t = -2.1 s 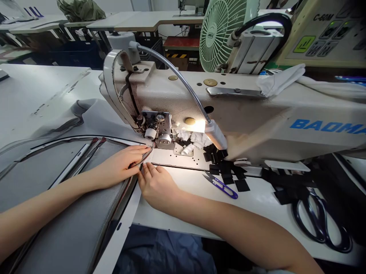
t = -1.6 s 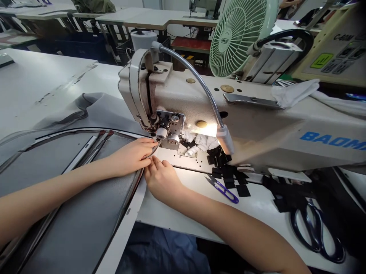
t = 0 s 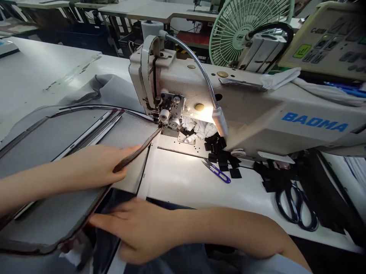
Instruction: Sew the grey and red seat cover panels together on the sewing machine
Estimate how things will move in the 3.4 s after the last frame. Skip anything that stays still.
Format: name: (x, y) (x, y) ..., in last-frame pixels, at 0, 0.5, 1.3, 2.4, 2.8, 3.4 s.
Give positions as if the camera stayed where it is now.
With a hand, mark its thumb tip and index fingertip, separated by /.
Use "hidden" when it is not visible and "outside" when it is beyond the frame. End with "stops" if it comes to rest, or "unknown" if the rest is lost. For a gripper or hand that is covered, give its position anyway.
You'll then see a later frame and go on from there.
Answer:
grey seat cover panel: (66, 164) (81, 156) (96, 141) (94, 140) (99, 130) (102, 120)
long white plastic strip: (129, 221) (123, 223) (136, 200) (125, 219) (129, 200) (131, 193)
right hand: (114, 243)/(84, 218) (137, 195)/(136, 189) (149, 168)/(149, 168) (142, 191)/(142, 194) (144, 178)/(145, 178) (148, 173)/(148, 175)

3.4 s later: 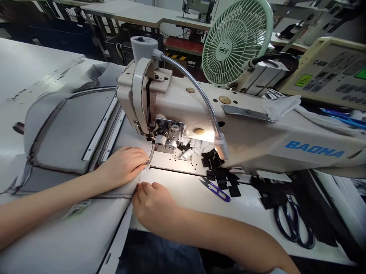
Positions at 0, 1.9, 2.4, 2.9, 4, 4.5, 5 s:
grey seat cover panel: (80, 145) (71, 138) (75, 142) (66, 146) (52, 153) (56, 156) hidden
long white plastic strip: (120, 232) (116, 237) (119, 234) (118, 236) outside (113, 269) (115, 251)
left hand: (145, 164)/(148, 164) (136, 148)/(143, 151) (135, 156)/(144, 154) (147, 157)/(149, 155) (136, 183)/(119, 188) (134, 185)/(120, 191) unknown
right hand: (140, 201)/(140, 203) (151, 172)/(149, 171) (150, 169)/(148, 167) (145, 173)/(143, 167) (42, 249)/(50, 248) (137, 222)/(133, 214) (140, 200)/(140, 201)

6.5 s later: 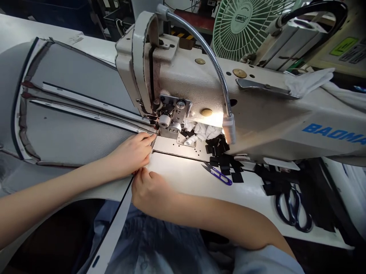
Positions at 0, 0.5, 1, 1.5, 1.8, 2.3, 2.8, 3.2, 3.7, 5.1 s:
grey seat cover panel: (71, 114) (74, 109) (73, 104) (75, 109) (81, 113) (75, 109) (75, 110) (73, 107) (74, 107) (66, 113)
long white plastic strip: (116, 227) (117, 223) (118, 221) (116, 230) (116, 230) (120, 224) (122, 216) (119, 216) (117, 218) (100, 210)
left hand: (148, 153)/(145, 155) (149, 147)/(148, 152) (153, 139)/(150, 143) (166, 158)/(169, 140) (165, 158)/(169, 141) (162, 155)/(174, 146) (149, 148)/(155, 139) (147, 149)/(155, 140) (146, 149)/(154, 140) (148, 160)/(152, 149)
right hand: (139, 184)/(137, 179) (144, 175)/(141, 173) (150, 167)/(146, 169) (187, 133)/(183, 131) (184, 145)/(180, 132) (159, 170)/(156, 170) (150, 178)/(141, 167) (148, 179)/(139, 168) (155, 175)/(141, 166) (171, 132)/(175, 136)

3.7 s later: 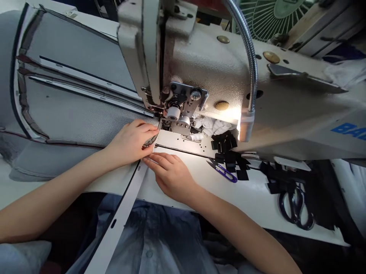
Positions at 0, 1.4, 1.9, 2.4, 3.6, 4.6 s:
grey seat cover panel: (71, 95) (63, 102) stops
long white plastic strip: (120, 213) (102, 204) stops
empty metal bobbin: hidden hidden hidden hidden (149, 164) (233, 222)
left hand: (149, 143)/(158, 134) (152, 155)/(156, 144) (152, 154)/(157, 144) (152, 155)/(158, 144) (149, 170)/(146, 168) (239, 236)/(215, 213)
right hand: (159, 171)/(145, 162) (175, 126)/(179, 130) unknown

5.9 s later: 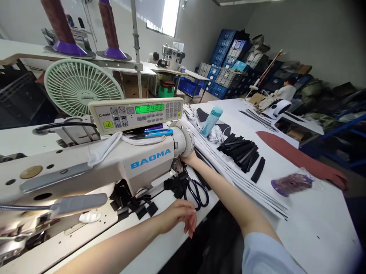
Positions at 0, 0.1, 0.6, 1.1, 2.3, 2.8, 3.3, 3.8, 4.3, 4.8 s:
empty metal bobbin: hidden hidden (182, 195) (185, 159) hidden hidden hidden hidden hidden hidden
metal bobbin wound with thread: hidden hidden (182, 199) (189, 201) (191, 193) (191, 190) (190, 189) (192, 186) (192, 191) (193, 188)
left hand: (196, 212)/(190, 223) (196, 212)/(190, 223) (188, 196)/(192, 207) (190, 199)/(193, 201) (192, 187)/(197, 192) (190, 183)/(196, 188) (189, 184)/(192, 185) (191, 186)/(194, 185) (192, 187)/(195, 186) (194, 189)/(196, 186)

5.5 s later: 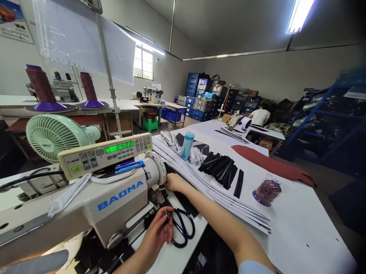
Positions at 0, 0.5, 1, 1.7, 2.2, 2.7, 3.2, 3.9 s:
metal bobbin wound with thread: (169, 215) (169, 215) (172, 223) (173, 221) (173, 223) (172, 225) (170, 222) (171, 222)
left hand: (167, 215)/(172, 211) (166, 214)/(172, 211) (172, 225)/(178, 223) (172, 224)/(178, 221) stops

